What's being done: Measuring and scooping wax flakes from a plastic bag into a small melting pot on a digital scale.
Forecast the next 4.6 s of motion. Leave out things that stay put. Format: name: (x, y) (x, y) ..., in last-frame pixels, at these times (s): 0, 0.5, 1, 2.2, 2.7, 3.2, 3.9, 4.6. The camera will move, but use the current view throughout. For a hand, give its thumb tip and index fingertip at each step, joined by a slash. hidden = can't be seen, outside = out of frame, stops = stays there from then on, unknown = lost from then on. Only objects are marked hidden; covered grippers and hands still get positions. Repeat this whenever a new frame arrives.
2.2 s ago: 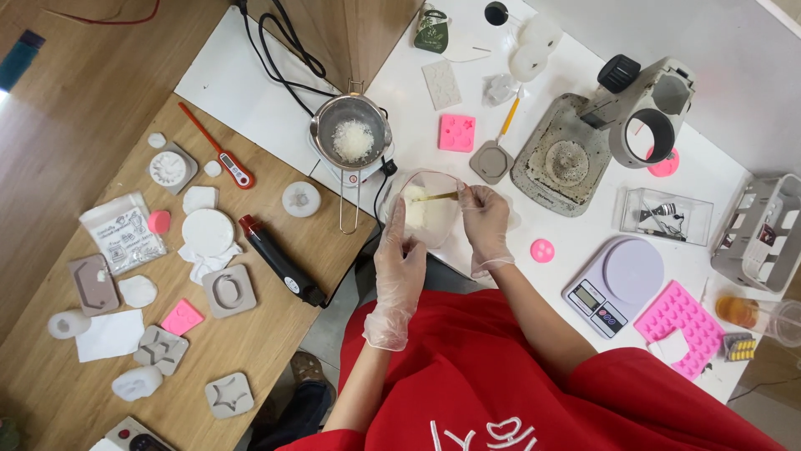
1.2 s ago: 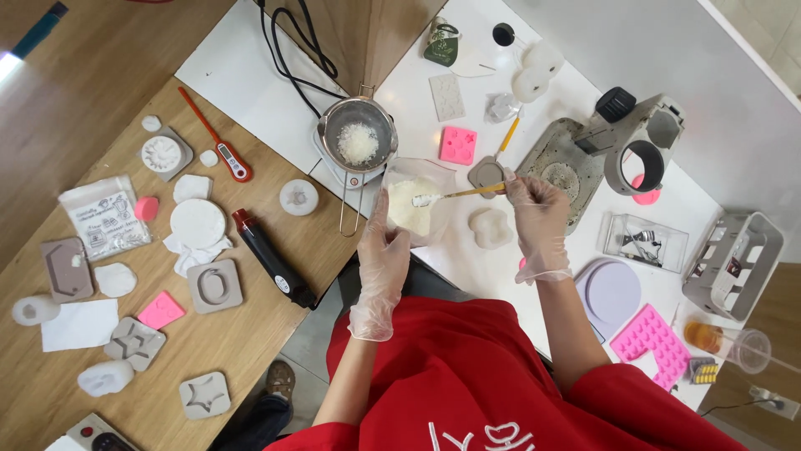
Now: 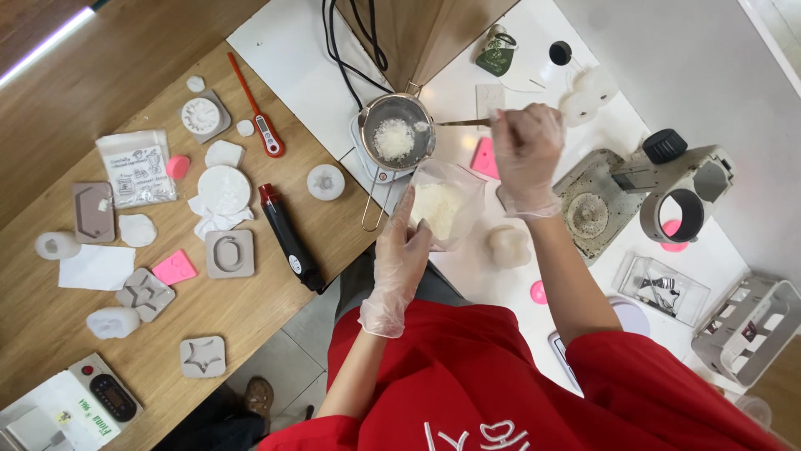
long gold spoon: (463, 123) (464, 207) (456, 206) (458, 116) (434, 123) (476, 201) (439, 208) (445, 207)
clear plastic bag of wax flakes: (444, 205) (451, 211) (456, 217) (443, 208) (439, 208) (445, 210) (444, 219) (448, 221)
left hand: (422, 232)/(412, 187) (433, 245)/(431, 192) (436, 246)/(432, 197) (423, 237)/(414, 189) (420, 242)/(413, 190) (423, 249)/(415, 195) (430, 250)/(423, 200) (435, 231)/(430, 200)
right hand: (497, 109)/(500, 129) (482, 200)/(489, 212) (491, 201)/(485, 213) (503, 104)/(495, 121) (432, 117)/(439, 127) (511, 201)/(507, 218) (473, 208)/(469, 215) (471, 205)/(480, 215)

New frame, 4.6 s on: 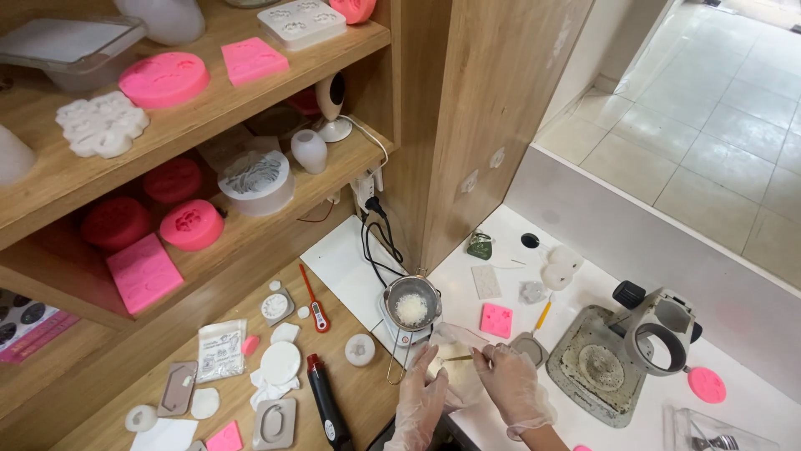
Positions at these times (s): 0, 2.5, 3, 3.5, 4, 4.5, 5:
long gold spoon: (461, 358) (446, 343) (446, 343) (454, 340) (452, 341) (449, 345) (434, 327)
clear plastic bag of wax flakes: (456, 366) (445, 357) (445, 357) (445, 357) (445, 357) (445, 357) (439, 349)
right hand: (475, 350)/(486, 360) (605, 239)/(636, 180) (468, 339)/(470, 310) (478, 343)/(484, 335) (470, 348)/(469, 333) (475, 355)/(479, 346) (444, 338)/(443, 330)

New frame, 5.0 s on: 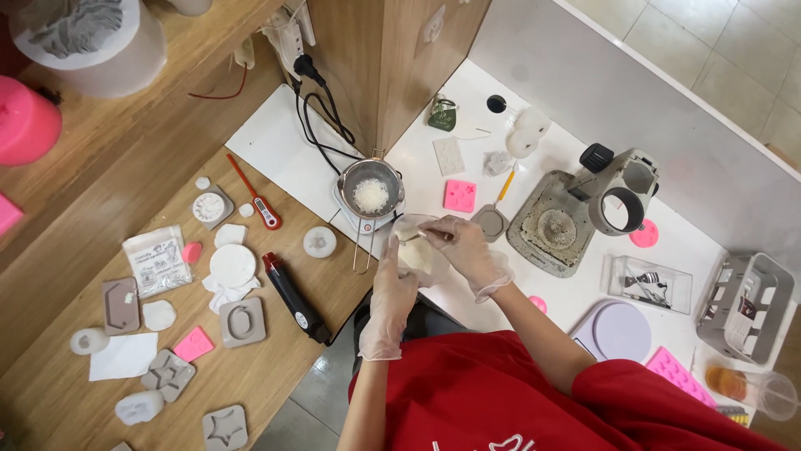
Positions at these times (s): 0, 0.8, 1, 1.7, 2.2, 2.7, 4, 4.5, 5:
long gold spoon: (419, 234) (438, 236) (438, 233) (407, 182) (384, 177) (419, 236) (419, 222) (371, 180) (415, 218)
right hand: (422, 237)/(421, 229) (460, 223)/(448, 230) (467, 215)/(455, 225) (457, 155)/(444, 164) (416, 171)/(413, 168) (447, 221)/(442, 223) (467, 182)/(456, 192) (410, 151)/(405, 156) (478, 184)/(466, 190)

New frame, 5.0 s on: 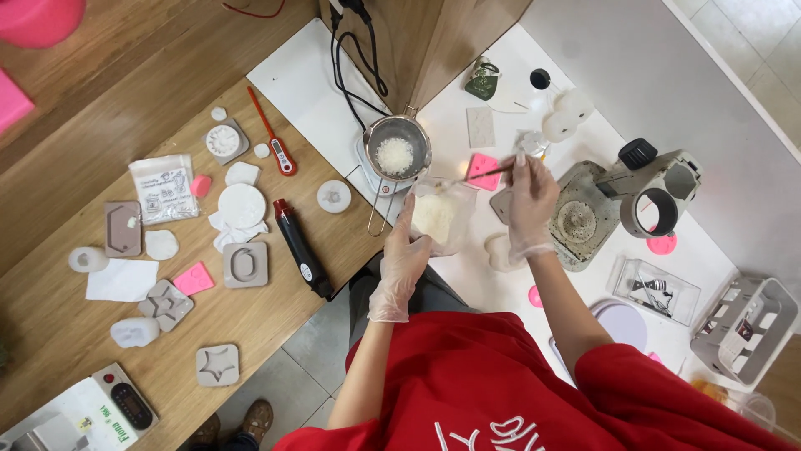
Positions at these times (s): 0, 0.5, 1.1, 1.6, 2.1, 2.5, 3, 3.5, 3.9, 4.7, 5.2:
long gold spoon: (481, 175) (467, 219) (470, 221) (471, 215) (475, 167) (429, 130) (477, 164) (464, 225) (464, 231) (474, 217) (485, 178)
clear plastic bag of wax flakes: (439, 215) (449, 233) (447, 227) (447, 224) (443, 214) (441, 216) (440, 214) (443, 235) (447, 236) (445, 221) (446, 220)
left hand: (429, 232)/(413, 186) (445, 265)/(436, 217) (447, 258)/(438, 207) (443, 245)/(423, 195) (431, 242)/(417, 193) (431, 240)/(417, 193) (433, 239)/(414, 191) (450, 266)/(435, 215) (449, 270)/(436, 218) (436, 252)/(419, 198) (438, 253)/(420, 202)
right hand: (519, 159)/(504, 163) (489, 218)/(477, 218) (497, 210)/(483, 216) (508, 199)/(493, 207) (517, 145)/(502, 154) (446, 118)/(438, 122) (516, 148)/(503, 148) (482, 220)/(473, 225) (489, 220)/(476, 225) (515, 204)/(498, 211) (527, 158)/(510, 165)

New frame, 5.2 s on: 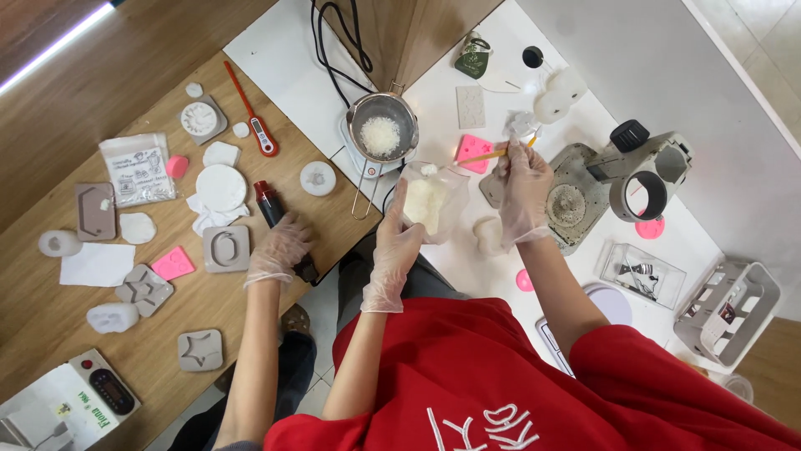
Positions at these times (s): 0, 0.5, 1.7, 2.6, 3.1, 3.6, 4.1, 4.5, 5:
long gold spoon: (473, 159) (413, 134) (454, 209) (477, 197) (464, 120) (423, 100) (536, 168) (483, 216) (471, 217)
clear plastic bag of wax flakes: (432, 202) (432, 203) (440, 216) (439, 206) (441, 202) (447, 210) stops
left hand: (423, 236)/(405, 183) (423, 233)/(406, 179) (444, 247)/(427, 193) (426, 226)/(406, 182) (434, 219)/(411, 175) (458, 232)/(437, 187) (460, 237)/(433, 191) (456, 241)/(432, 195) (409, 215)/(395, 208)
right hand: (516, 138)/(499, 145) (419, 134)/(415, 128) (480, 199)/(467, 204) (518, 177)/(501, 186) (511, 102)/(493, 109) (433, 96)/(424, 92) (581, 157)/(568, 158) (497, 215)/(489, 216) (485, 218)/(479, 219)

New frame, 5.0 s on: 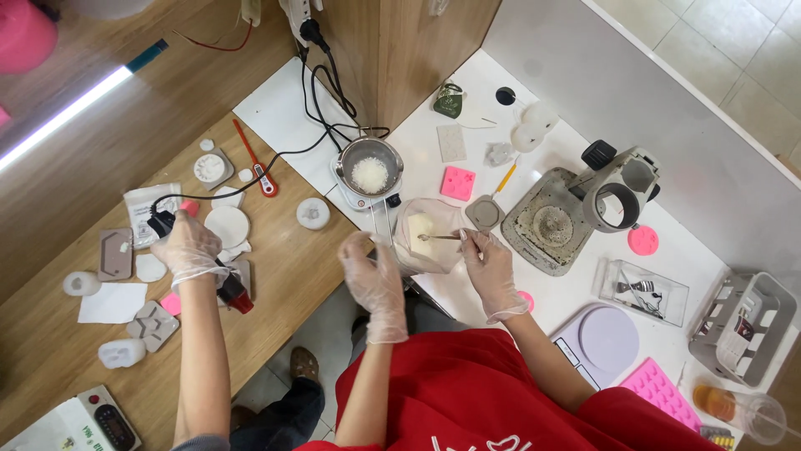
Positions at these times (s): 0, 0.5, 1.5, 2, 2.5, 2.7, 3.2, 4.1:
long gold spoon: (448, 237) (448, 235) (445, 226) (438, 225) (443, 223) (443, 218) (457, 208) (395, 144)
clear plastic bag of wax flakes: (428, 236) (428, 236) (425, 231) (427, 237) (426, 232) (426, 230) (416, 227) (407, 220)
left hand: (387, 238)/(376, 232) (381, 239)/(383, 233) (421, 244)/(405, 238) (411, 260)/(408, 228) (414, 243)/(400, 204) (412, 244)/(399, 198) (400, 239)/(392, 200) (369, 229)/(365, 209)
right hand: (461, 237)/(456, 238) (461, 234)/(455, 235) (454, 224)/(450, 223) (456, 219)/(448, 220) (468, 209)/(457, 214) (474, 202)/(462, 209) (486, 186)/(473, 198) (410, 144)/(404, 143)

